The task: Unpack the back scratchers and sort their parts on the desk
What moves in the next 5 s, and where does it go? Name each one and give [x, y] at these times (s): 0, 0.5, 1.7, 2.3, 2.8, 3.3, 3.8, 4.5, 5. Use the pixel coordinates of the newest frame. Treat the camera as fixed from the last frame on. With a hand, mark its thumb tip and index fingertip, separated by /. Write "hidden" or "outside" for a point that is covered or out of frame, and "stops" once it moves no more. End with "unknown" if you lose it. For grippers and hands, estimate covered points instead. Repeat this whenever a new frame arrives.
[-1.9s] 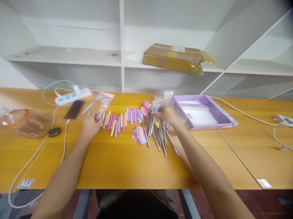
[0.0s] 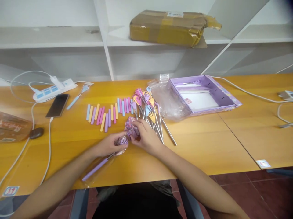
purple back scratcher with metal shaft: [117, 149] [116, 149] [111, 156] [116, 148] [131, 140] [130, 131] [138, 163] [141, 174] [140, 174]
purple handle grip: [95, 170] [96, 167] [86, 171] [94, 171] [117, 150] [114, 145] [122, 154] [124, 157] [126, 158]
clear plastic wrapper: [107, 159] [106, 160] [101, 164] [104, 162] [162, 111] hidden hidden hidden hidden
pink label card: [133, 131] [131, 133] [136, 129] [128, 125] hidden hidden hidden hidden hidden
left hand: [129, 146]/[131, 139] [128, 145]/[131, 135] [123, 158]/[127, 154] [124, 150]/[128, 146] [123, 157]/[127, 158] [122, 143]/[123, 148] [124, 150]/[125, 150] [125, 144]/[124, 149] [128, 149]/[127, 153]
right hand: [132, 135]/[129, 123] [138, 130]/[135, 130] [140, 124]/[141, 128] [133, 135]/[133, 140] [158, 116]/[155, 117] unknown

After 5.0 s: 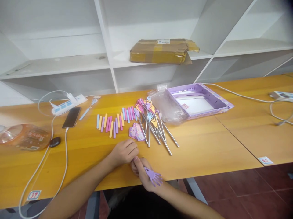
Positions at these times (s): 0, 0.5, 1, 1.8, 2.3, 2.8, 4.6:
purple back scratcher with metal shaft: [149, 172] [153, 162] [152, 164] [184, 133] [159, 123] [159, 122] hidden
purple handle grip: [135, 158] [136, 152] [134, 152] [88, 118] [94, 125] stops
blue back scratcher with metal shaft: [93, 103] [93, 103] [93, 103] [93, 103] [92, 104] [90, 105] [137, 143]
blue handle grip: [85, 114] [85, 114] [85, 114] [85, 114] [87, 112] [89, 115] [114, 156]
clear plastic wrapper: [90, 107] [90, 107] [90, 107] [90, 107] [91, 107] [90, 109] [132, 146]
pink label card: [97, 97] [97, 97] [97, 97] [97, 97] [97, 98] [90, 98] [150, 135]
left hand: [136, 150]/[135, 154] [137, 149]/[134, 153] [132, 141]/[129, 150] [95, 121]/[94, 118] [89, 120]/[86, 114] [90, 119]/[87, 117] [130, 151]/[138, 146]
right hand: [131, 156]/[140, 170] [137, 148]/[143, 162] [137, 149]/[143, 164] [181, 126]/[187, 138] [158, 126]/[158, 127] [158, 126]/[158, 127] [151, 131]/[150, 135]

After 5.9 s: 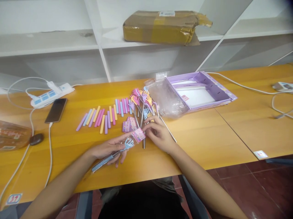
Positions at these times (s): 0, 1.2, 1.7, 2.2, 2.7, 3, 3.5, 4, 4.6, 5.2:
blue back scratcher with metal shaft: [125, 148] [124, 149] [144, 137] [135, 142] [111, 120] [133, 143] [145, 172] [136, 192] [139, 192] [144, 179]
blue handle grip: [102, 164] [101, 162] [125, 151] [121, 152] [108, 138] [118, 142] [122, 152] [127, 163] [127, 164] [128, 158]
clear plastic wrapper: [118, 152] [121, 152] [140, 140] [156, 116] [164, 90] [162, 98] stops
pink label card: [138, 135] [131, 126] stops
left hand: [125, 145]/[132, 133] [126, 150]/[134, 148] [123, 153]/[131, 156] [126, 160]/[129, 162] [120, 134]/[110, 138] [122, 143]/[114, 148] [133, 155]/[128, 156] [134, 155]/[125, 159] [134, 157]/[124, 158] [133, 153]/[125, 155]
right hand: [148, 128]/[143, 131] [142, 135]/[137, 127] [155, 124]/[153, 131] [168, 104]/[167, 108] [170, 88]/[178, 76] [145, 141]/[140, 112] [128, 156]/[128, 153] [120, 178]/[129, 183] [124, 176]/[135, 185] [128, 161]/[131, 164]

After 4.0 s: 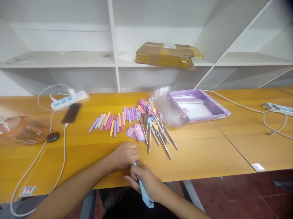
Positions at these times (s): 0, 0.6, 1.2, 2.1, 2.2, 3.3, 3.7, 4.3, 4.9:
blue back scratcher with metal shaft: [143, 190] [147, 190] [151, 179] [153, 183] [153, 183] [165, 121] [155, 117] [158, 120] [157, 120]
blue handle grip: [135, 164] [135, 165] [135, 159] [136, 159] [135, 159] [97, 120] [97, 113] [100, 114] [100, 114]
left hand: [141, 157]/[133, 160] [142, 158]/[132, 159] [140, 155]/[133, 157] [142, 152]/[133, 154] [141, 151]/[132, 153] [97, 119]/[86, 112] [102, 119]/[95, 113] [100, 118]/[102, 115] [102, 118]/[102, 115]
right hand: [129, 176]/[138, 181] [133, 174]/[144, 181] [137, 161]/[139, 164] [140, 166]/[144, 178] [140, 167]/[145, 180] [166, 124]/[172, 133] [151, 119]/[153, 121] [154, 119]/[158, 123] [155, 119]/[158, 123]

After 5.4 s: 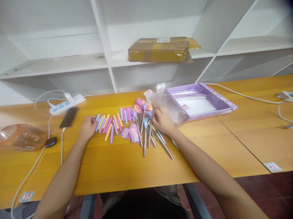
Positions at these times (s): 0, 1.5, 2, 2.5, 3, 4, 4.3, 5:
blue back scratcher with metal shaft: [154, 120] [153, 123] [154, 123] [153, 121] [155, 121] [146, 120] [143, 119] [142, 121]
blue handle grip: [98, 118] [98, 119] [95, 119] [118, 130] [121, 131] [122, 132] [118, 130] [113, 132]
left hand: [96, 121]/[96, 119] [97, 122]/[96, 123] [94, 122]/[93, 124] [114, 132]/[115, 134] [118, 133]/[120, 134] [119, 134]/[122, 133] [116, 131]/[119, 129] [114, 131]/[114, 128]
right hand: [153, 116]/[152, 116] [150, 119]/[155, 124] [151, 119]/[155, 124] [152, 118]/[157, 122] [158, 112]/[157, 117] [159, 108]/[152, 116] [154, 111]/[151, 115] [152, 116]/[150, 117]

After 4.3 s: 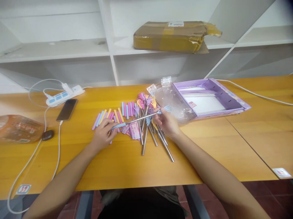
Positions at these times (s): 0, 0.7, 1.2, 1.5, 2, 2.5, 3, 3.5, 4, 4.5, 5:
blue back scratcher with metal shaft: [146, 116] [145, 118] [144, 120] [144, 122] [142, 125] [141, 127] [140, 128] [140, 129] [140, 130] [141, 125] [158, 183]
blue handle grip: [119, 126] [113, 128] [112, 130] [111, 130] [111, 132] [112, 132] [114, 132] [115, 133] [116, 133] [110, 126] [119, 190]
left hand: [116, 127]/[120, 126] [114, 128]/[114, 124] [109, 129]/[110, 127] [108, 130]/[110, 127] [108, 132]/[110, 129] [109, 132]/[111, 128] [111, 133]/[114, 129] unknown
right hand: [160, 107]/[155, 111] [156, 113]/[154, 114] [154, 115]/[150, 118] [153, 118]/[147, 121] [148, 122]/[141, 127] [145, 125]/[137, 129] [142, 126]/[134, 131] [140, 128]/[132, 133] [139, 129]/[131, 134] [141, 124]/[133, 128] [159, 181]/[150, 183]

